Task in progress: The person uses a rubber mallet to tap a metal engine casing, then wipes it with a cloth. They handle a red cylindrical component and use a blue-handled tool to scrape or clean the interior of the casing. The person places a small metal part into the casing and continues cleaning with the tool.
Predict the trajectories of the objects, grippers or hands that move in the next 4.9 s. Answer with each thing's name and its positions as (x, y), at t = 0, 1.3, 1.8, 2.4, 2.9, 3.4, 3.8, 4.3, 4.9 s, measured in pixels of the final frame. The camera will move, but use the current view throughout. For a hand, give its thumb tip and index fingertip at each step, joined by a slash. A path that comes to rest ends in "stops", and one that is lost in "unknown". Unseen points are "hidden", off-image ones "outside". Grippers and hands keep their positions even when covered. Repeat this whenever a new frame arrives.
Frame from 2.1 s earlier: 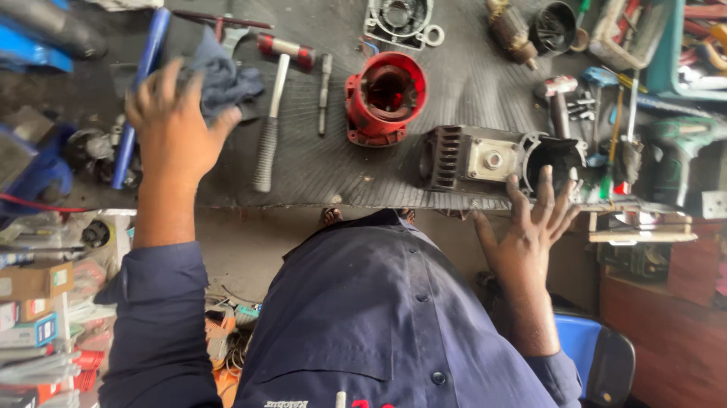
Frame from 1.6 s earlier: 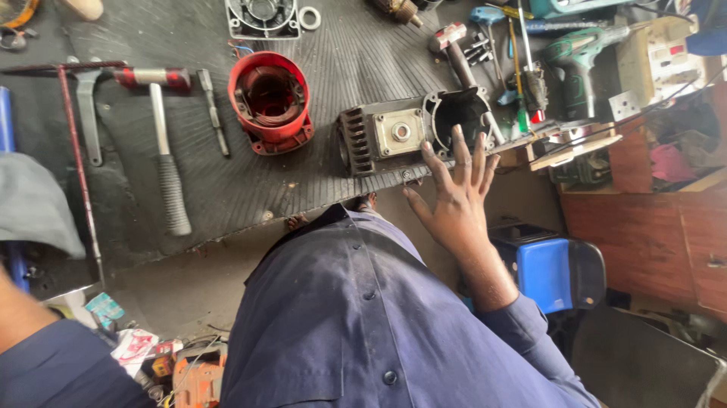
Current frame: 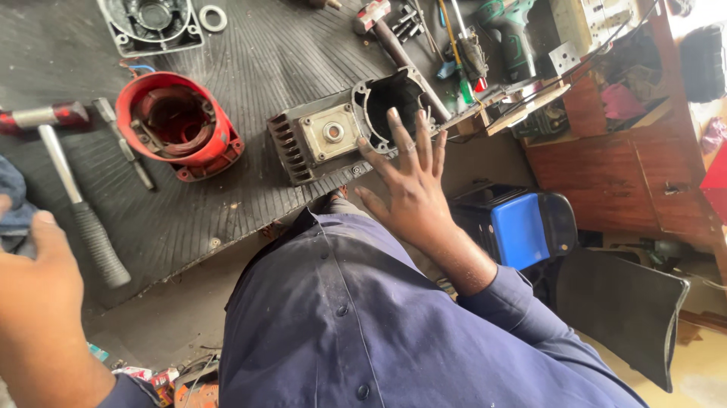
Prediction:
blue T-handle hex key: (448, 70) (448, 70) (445, 76) (402, 18) (368, 76) (359, 96) (363, 86) (369, 71) (356, 101)
right hand: (358, 195)/(359, 145) (476, 97)/(479, 86) (462, 71)/(455, 58) (443, 12)/outside (380, 55)/(364, 30) (370, 95)/(367, 59) (344, 66)/(356, 66) (376, 80)/(360, 57) (385, 81)/(378, 59)

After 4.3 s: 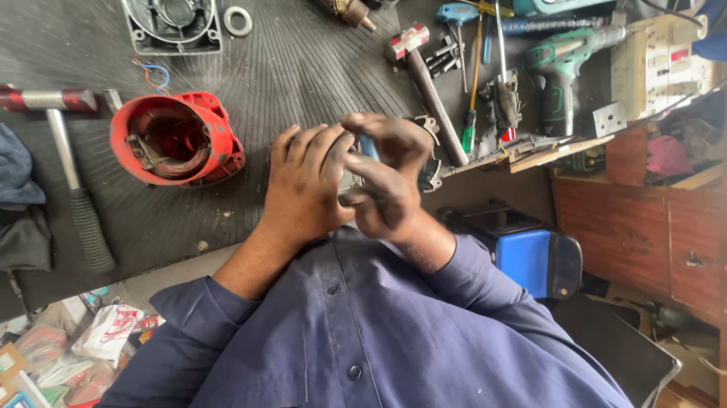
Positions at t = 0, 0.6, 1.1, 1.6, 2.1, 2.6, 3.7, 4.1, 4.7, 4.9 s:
blue T-handle hex key: (368, 147) (367, 164) (382, 155) (372, 148) (380, 142) (380, 141) (374, 134) (373, 138) stops
left hand: (365, 199)/(347, 138) (366, 178)/(358, 127) (376, 157)/(360, 153) (361, 171)/(365, 156) (368, 166)/(366, 151) (366, 159)/(352, 144) (368, 162)/(366, 152) (369, 164)/(361, 145) (360, 159)/(356, 152) (364, 167)/(363, 152)
right hand: (357, 191)/(351, 154) (389, 149)/(385, 128) (400, 192)/(414, 110) (382, 129)/(365, 107) (363, 164)/(359, 149) (356, 159)/(369, 147) (367, 154)/(362, 145) (355, 155)/(360, 146) (356, 161)/(371, 155) (366, 158)/(372, 153)

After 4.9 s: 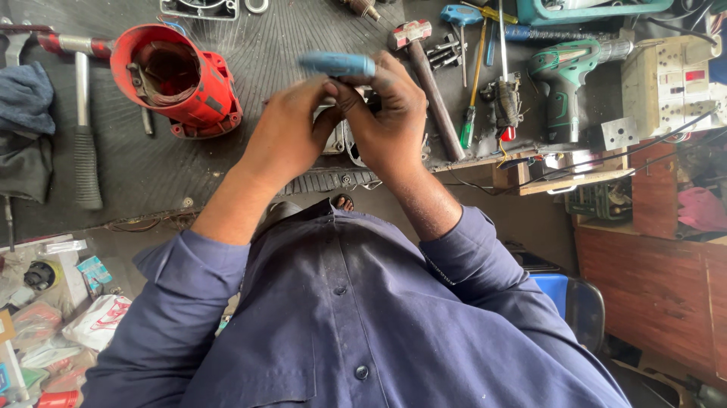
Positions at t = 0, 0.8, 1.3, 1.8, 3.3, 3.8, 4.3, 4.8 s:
blue T-handle hex key: (337, 66) (347, 62) (356, 63) (344, 66) (331, 81) (307, 78) (248, 135) (228, 129)
left hand: (338, 107)/(336, 88) (330, 106)/(335, 80) (337, 104)/(339, 92) (340, 106)/(340, 84) (274, 139)/(282, 130) (289, 147)/(287, 135) (275, 171)/(258, 89) (282, 180)/(255, 75)
right hand: (336, 88)/(340, 80) (339, 84)/(334, 61) (341, 86)/(340, 72) (337, 91)/(337, 74) (313, 100)/(326, 64) (284, 97)/(286, 50) (239, 149)/(246, 103) (224, 139)/(233, 110)

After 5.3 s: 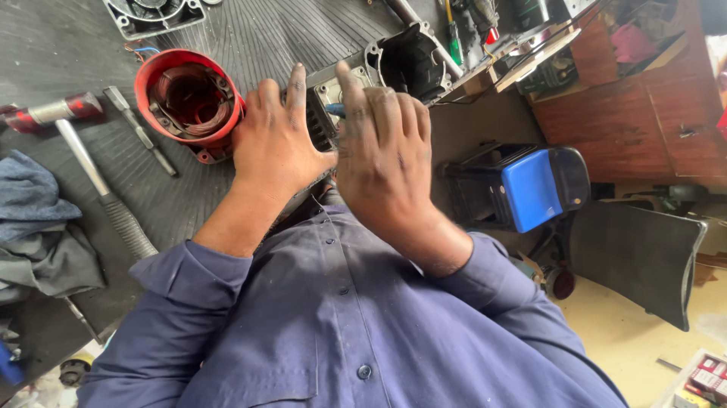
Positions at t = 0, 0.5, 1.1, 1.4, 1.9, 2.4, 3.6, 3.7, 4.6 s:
blue T-handle hex key: (336, 111) (346, 102) (356, 93) (362, 108) (338, 123) (341, 108) (345, 115) (353, 108) (337, 114)
left hand: (332, 149)/(294, 67) (330, 135)/(303, 65) (349, 155)/(310, 62) (348, 132)/(346, 101) (335, 137)/(344, 125) (345, 121)/(342, 115) (350, 116)/(335, 118) (352, 116)/(339, 114) (347, 118)/(338, 104)
right hand: (340, 124)/(345, 77) (342, 138)/(355, 132) (379, 84)/(331, 70) (347, 117)/(367, 83) (361, 127)/(358, 115) (353, 122)/(355, 103) (361, 130)/(365, 109) (360, 124)/(367, 106) (360, 124)/(364, 103)

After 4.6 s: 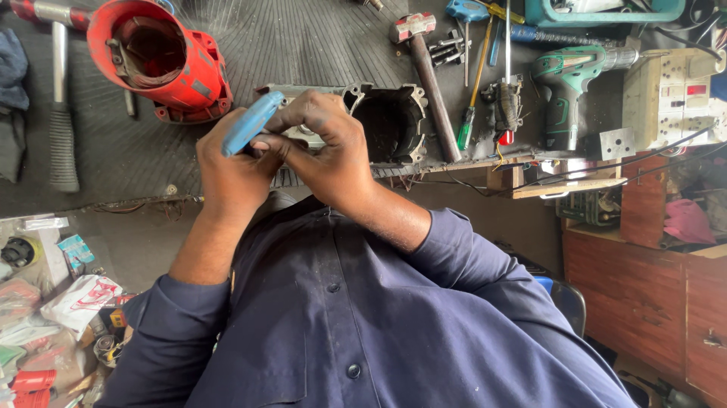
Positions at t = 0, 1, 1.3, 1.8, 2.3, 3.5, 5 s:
blue T-handle hex key: (253, 124) (275, 119) (261, 118) (282, 134) (287, 144) (315, 126) (339, 157)
left hand: (281, 135)/(272, 118) (284, 148)/(279, 133) (284, 147)/(269, 121) (284, 148)/(274, 126) (284, 143)/(269, 134) (285, 149)/(279, 122) (299, 135)/(317, 120)
right hand: (264, 142)/(271, 123) (272, 135)/(280, 117) (272, 133)/(264, 118) (270, 139)/(270, 123) (276, 143)/(282, 126) (290, 133)/(290, 120) (323, 144)/(333, 135)

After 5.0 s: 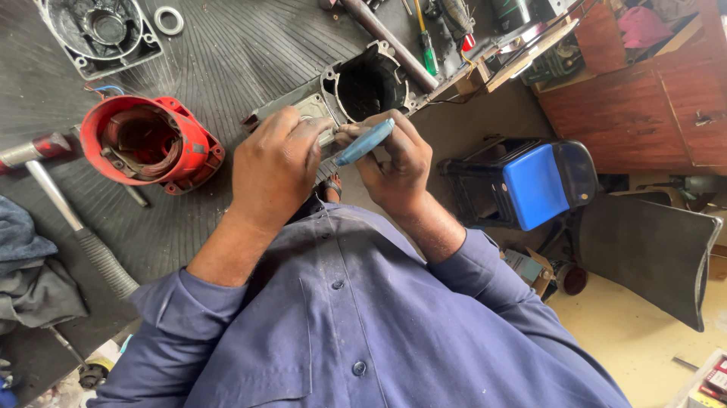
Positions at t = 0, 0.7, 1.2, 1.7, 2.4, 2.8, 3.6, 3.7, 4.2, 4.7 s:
blue T-handle hex key: (365, 142) (362, 152) hidden hidden (344, 135) (337, 132) (342, 124) (341, 130) (347, 123) (344, 124)
left hand: (319, 142)/(329, 121) (343, 139)/(338, 135) (317, 138)/(312, 83) (332, 132)/(308, 75) (348, 144)/(334, 130) (348, 139)/(344, 139) (348, 140)/(337, 133) (349, 139)/(342, 126) (350, 130)/(333, 133) (346, 139)/(339, 134)
right hand: (345, 138)/(353, 126) (332, 153)/(354, 109) (324, 145)/(323, 129) (338, 162)/(351, 149) (340, 99)/(320, 112) (366, 157)/(359, 125) (342, 112)/(339, 117) (338, 114)/(337, 119) (340, 143)/(345, 125) (350, 132)/(339, 119)

